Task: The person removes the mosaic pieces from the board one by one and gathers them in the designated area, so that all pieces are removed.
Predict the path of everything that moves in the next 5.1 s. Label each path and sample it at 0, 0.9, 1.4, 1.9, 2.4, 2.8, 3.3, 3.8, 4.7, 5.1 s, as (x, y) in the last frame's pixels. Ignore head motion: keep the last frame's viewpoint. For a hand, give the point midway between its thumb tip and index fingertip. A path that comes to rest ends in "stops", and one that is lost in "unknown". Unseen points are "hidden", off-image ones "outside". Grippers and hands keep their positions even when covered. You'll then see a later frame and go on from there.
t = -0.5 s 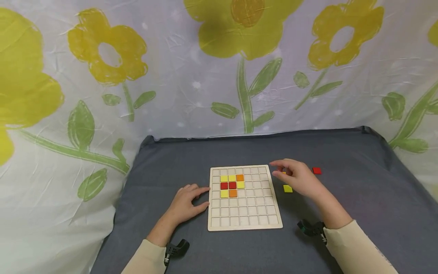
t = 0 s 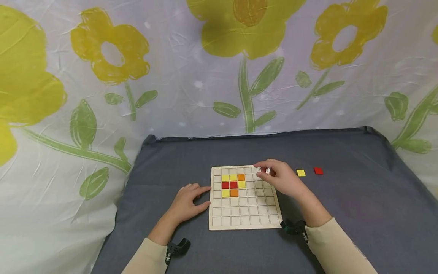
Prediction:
yellow square mosaic tile: (242, 184) (242, 184) (242, 185) (241, 185) (243, 183) (249, 183) (267, 178) (294, 175) (306, 185) (306, 187)
right hand: (249, 171) (238, 185) (238, 185) (238, 185) (240, 184) (246, 184) (263, 180) (290, 178) (302, 185) (301, 187)

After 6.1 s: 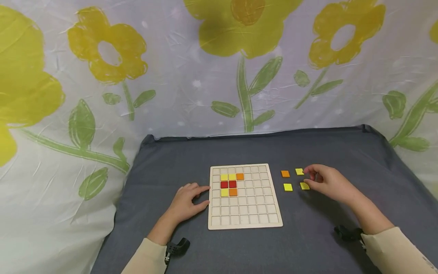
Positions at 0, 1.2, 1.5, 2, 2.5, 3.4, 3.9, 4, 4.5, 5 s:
orange square mosaic tile: (240, 177) (240, 177) (240, 177) (240, 177) (241, 176) (241, 176) (242, 171) (243, 169) (259, 166) (281, 166)
right hand: (297, 178) (250, 165) (239, 167) (235, 175) (236, 177) (236, 176) (238, 171) (240, 169) (255, 166) (276, 167)

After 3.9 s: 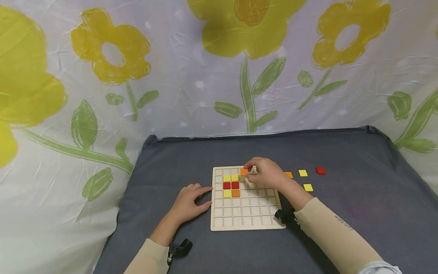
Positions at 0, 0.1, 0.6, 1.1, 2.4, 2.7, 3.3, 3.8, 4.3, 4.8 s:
orange square mosaic tile: (244, 172) (246, 171) (262, 167) (284, 168) (325, 185) stops
right hand: (240, 172) (242, 170) (258, 168) (279, 168) (318, 184) (319, 186) (318, 183) (306, 171) (288, 164) (269, 165)

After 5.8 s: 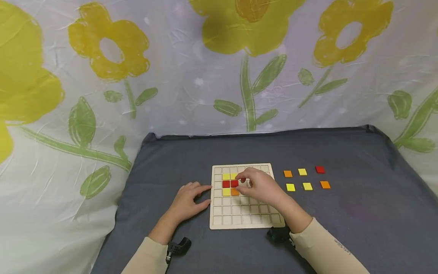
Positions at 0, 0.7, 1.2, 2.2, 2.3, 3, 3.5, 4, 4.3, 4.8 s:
orange square mosaic tile: (235, 192) (235, 192) (235, 192) (241, 179) (246, 175) (276, 158) (301, 152) (327, 154) (334, 160) (338, 168)
right hand: (231, 184) (233, 192) (233, 192) (237, 180) (242, 176) (272, 159) (296, 153) (319, 153) (327, 159) (331, 167)

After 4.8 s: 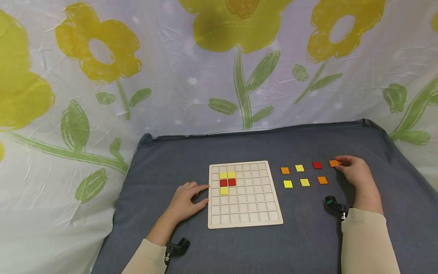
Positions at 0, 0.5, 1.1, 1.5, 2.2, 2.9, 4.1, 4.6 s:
right hand: (328, 162) (330, 158) (307, 138) (282, 141) (236, 164) (230, 181) (228, 182) (225, 180)

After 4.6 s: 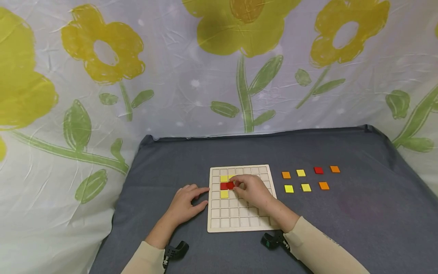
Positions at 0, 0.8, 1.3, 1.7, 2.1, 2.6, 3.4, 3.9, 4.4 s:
red square mosaic tile: (231, 185) (237, 182) (258, 179) (280, 176) (305, 176) (334, 180) (341, 183) stops
right hand: (226, 184) (234, 182) (255, 178) (277, 175) (300, 175) (328, 177) (335, 182) (336, 184) (322, 171)

